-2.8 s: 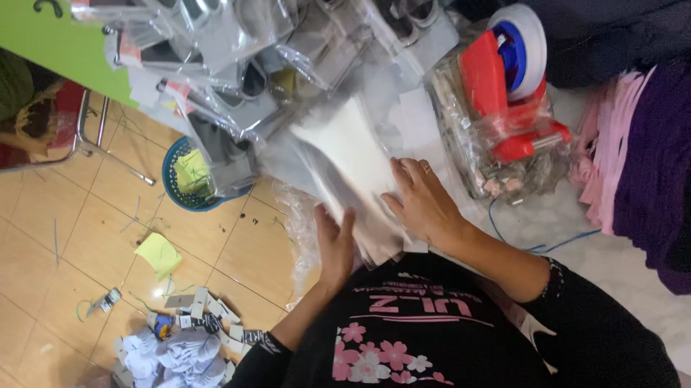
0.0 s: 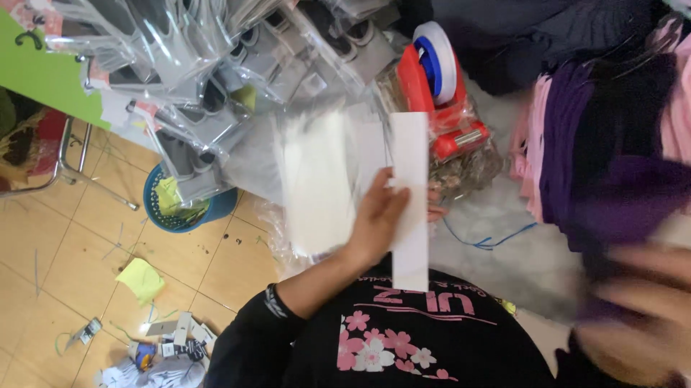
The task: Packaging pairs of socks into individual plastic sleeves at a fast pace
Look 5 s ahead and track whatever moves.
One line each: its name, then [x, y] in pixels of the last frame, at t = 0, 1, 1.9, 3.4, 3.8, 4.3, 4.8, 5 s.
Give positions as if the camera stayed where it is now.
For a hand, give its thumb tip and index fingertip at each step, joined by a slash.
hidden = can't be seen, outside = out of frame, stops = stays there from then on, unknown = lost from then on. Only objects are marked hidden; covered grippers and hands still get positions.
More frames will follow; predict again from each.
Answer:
purple and black sock pair with hook: [624, 216] [426, 223] [394, 235] [415, 219] [396, 204] [414, 240] [412, 241] [402, 240]
pink floral paper label band: [409, 200] [397, 240] [377, 246] [387, 215] [373, 206] [405, 214] [399, 229] [389, 228]
clear plastic sleeve: hidden hidden hidden hidden hidden [315, 183] [315, 183] [305, 195]
left hand: [419, 195]/[417, 171] [396, 237]/[404, 217] [370, 232]/[367, 249] [376, 211]/[369, 231] [364, 204]/[365, 220] [302, 205]/[280, 199] [284, 193]/[268, 216] [283, 190]/[303, 208]
right hand: [523, 305]/[535, 270] [403, 239]/[411, 236] [408, 213]/[406, 193] [456, 168]/[451, 170] [381, 238]/[406, 229] [409, 217]/[417, 198] [413, 222]/[408, 190] [399, 223]/[396, 201]

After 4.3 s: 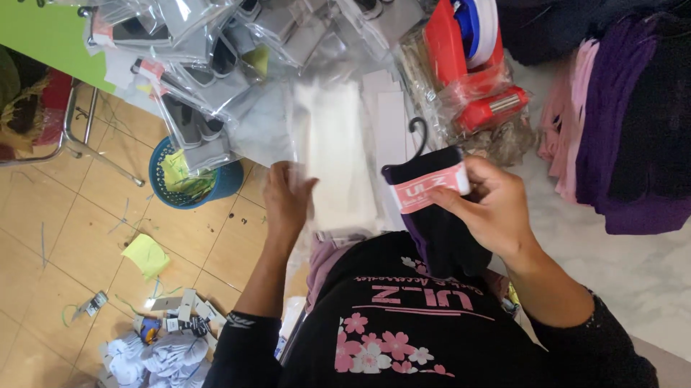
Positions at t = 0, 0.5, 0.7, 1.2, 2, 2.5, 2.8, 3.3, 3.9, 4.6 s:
purple and black sock pair with hook: [437, 216] [434, 217] [423, 217] [475, 206] [421, 215] [423, 238] [348, 120] [372, 142] [389, 245] [398, 245]
pink floral paper label band: [429, 188] [419, 204] [409, 203] [477, 194] [417, 194] [387, 207] [369, 215] [377, 203] [385, 192] [395, 210]
clear plastic sleeve: [329, 156] [329, 156] [319, 166] [323, 145] [387, 147] [372, 211] [365, 233] [372, 181] [390, 239] [399, 253]
left hand: [314, 180]/[292, 173] [297, 165]/[279, 188] [297, 159]/[318, 179] [303, 130]/[309, 125] [393, 183]/[389, 133] [381, 211]/[397, 149] [361, 198]/[363, 142] [357, 217]/[280, 125] [370, 159]/[373, 173] [391, 160]/[394, 159]
right hand: [432, 191]/[442, 171] [436, 197]/[432, 163] [421, 198]/[418, 175] [481, 198]/[508, 157] [424, 189]/[454, 133] [443, 179]/[419, 170] [381, 207]/[376, 205] [396, 135]/[374, 161] [399, 189]/[387, 172] [409, 158]/[417, 157]

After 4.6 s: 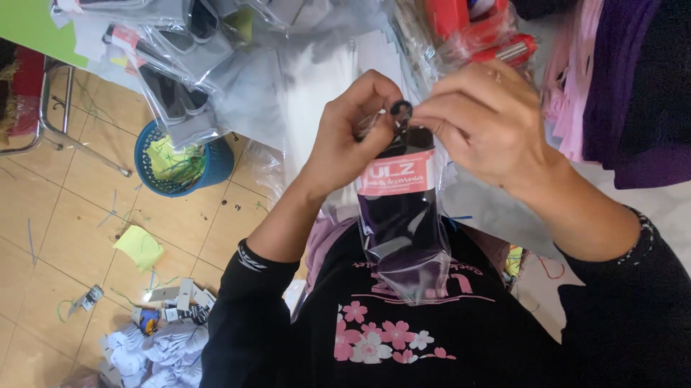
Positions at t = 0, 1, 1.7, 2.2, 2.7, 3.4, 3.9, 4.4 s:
purple and black sock pair with hook: [402, 207] [439, 187] [429, 191] [425, 189] [453, 210] [658, 232] stops
pink floral paper label band: [395, 175] hidden [432, 241] [432, 231] [449, 242] outside stops
pink floral paper label band: hidden hidden hidden hidden hidden hidden [384, 94] [433, 100]
clear plastic sleeve: [403, 216] [439, 193] [430, 183] [426, 180] [453, 199] [658, 232] stops
left hand: [391, 113]/[395, 111] [389, 176]/[420, 125] [375, 135]/[402, 142] [376, 140]/[398, 144] [415, 181]/[440, 177] [387, 126]/[370, 121] [379, 109]/[374, 112] [445, 92]/[433, 57]
right hand: [411, 110]/[420, 108] [457, 184]/[463, 140] [512, 28]/[520, 26] [524, 48]/[519, 61] [473, 171]/[500, 151] [590, 273]/[608, 246] outside unknown

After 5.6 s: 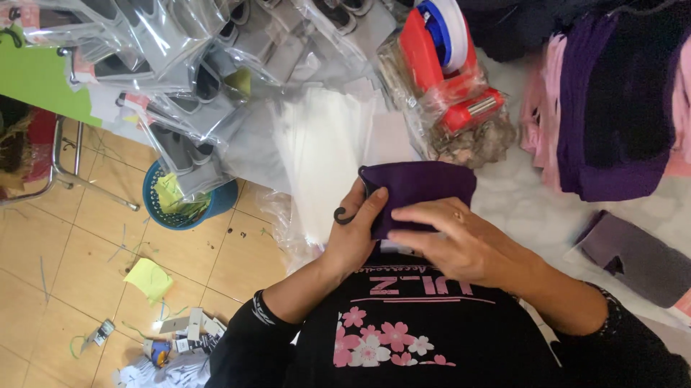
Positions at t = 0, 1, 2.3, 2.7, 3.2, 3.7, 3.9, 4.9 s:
purple and black sock pair with hook: [419, 194] [411, 200] [387, 177] [427, 190] [425, 178] [478, 203] [430, 214] [410, 199]
pink floral paper label band: [391, 140] [401, 204] [375, 183] [395, 173] [420, 161] [478, 196] [428, 203] [409, 184]
clear plastic sleeve: hidden hidden hidden [315, 163] [315, 163] [301, 144] [327, 138] [366, 127]
left hand: [385, 190]/[390, 171] [391, 201]/[398, 182] [368, 184]/[363, 179] [338, 208]/[316, 169] [288, 167]/[281, 173] [269, 126]/[276, 133] [330, 135]/[330, 143] [388, 169]/[388, 114]
right hand: [414, 233]/[392, 232] [412, 208]/[399, 204] [386, 198]/[412, 183] [425, 182]/[433, 163] [428, 157]/[435, 148] [487, 193]/[524, 131] [444, 203]/[462, 166] [419, 177]/[440, 122]

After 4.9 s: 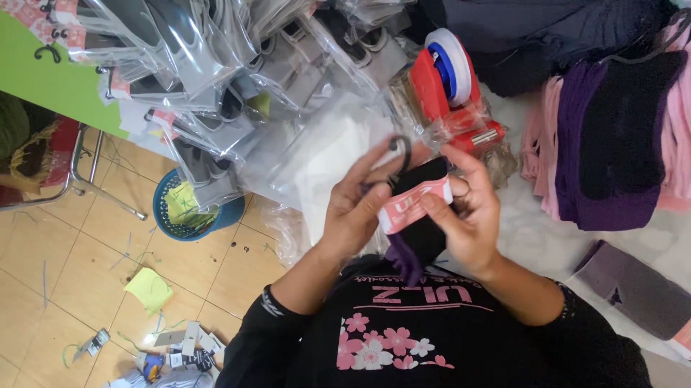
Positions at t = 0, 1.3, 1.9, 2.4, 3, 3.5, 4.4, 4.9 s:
purple and black sock pair with hook: [416, 219] [407, 236] [325, 152] [353, 135] [375, 231] [374, 243] [387, 257] [417, 232]
pink floral paper label band: [416, 205] hidden hidden hidden [375, 205] [370, 220] [362, 197] [425, 282]
clear plastic sleeve: [378, 151] [354, 218] [341, 242] [348, 202] [374, 232] [375, 249] [390, 283] [417, 230]
left hand: [398, 189]/[398, 140] [343, 208]/[355, 185] [351, 201]/[326, 198] [320, 253]/[323, 206] [373, 178]/[374, 164] [352, 162]/[369, 156] [350, 162]/[356, 151] [377, 196]/[406, 179]
right hand: [425, 199]/[445, 150] [478, 186]/[441, 214] [373, 192]/[365, 201] [374, 138]/[368, 163] [372, 175]/[368, 160] [390, 174]/[385, 181] [424, 277]/[409, 272] [445, 188]/[442, 180]

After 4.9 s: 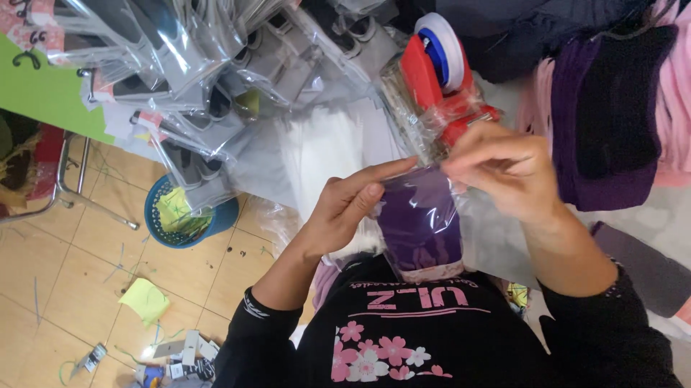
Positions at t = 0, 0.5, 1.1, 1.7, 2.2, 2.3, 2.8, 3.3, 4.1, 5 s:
purple and black sock pair with hook: [421, 221] [421, 214] [433, 214] [659, 303] outside [676, 180] stops
purple and black sock pair with hook: [615, 119] [615, 119] [615, 119] [615, 119] [615, 119] [615, 119] [615, 119] [644, 181] [438, 196] [423, 212]
pink floral paper label band: [432, 272] [433, 258] [436, 257] [545, 240] outside hidden hidden hidden hidden hidden
pink floral paper label band: hidden hidden hidden hidden hidden hidden [375, 141] [416, 177] [438, 210] [422, 212]
clear plastic sleeve: [421, 219] [420, 206] [432, 203] [654, 312] outside [676, 180] stops
left hand: [379, 186]/[407, 168] [380, 175]/[399, 175] [407, 195]/[416, 182] [409, 194]/[415, 157] [393, 164]/[366, 157] [392, 163]/[366, 154] [382, 163]/[368, 157] [417, 154]/[414, 149] [419, 194]/[432, 178] [409, 211]/[412, 187]
right hand: [447, 175]/[444, 167] [475, 111]/[477, 106] [467, 148]/[465, 147] [606, 276]/[623, 244] [659, 268]/[672, 239] outside [612, 75]/[660, 11] [563, 276]/[570, 236] [439, 211]/[448, 217] [446, 199]/[435, 187]

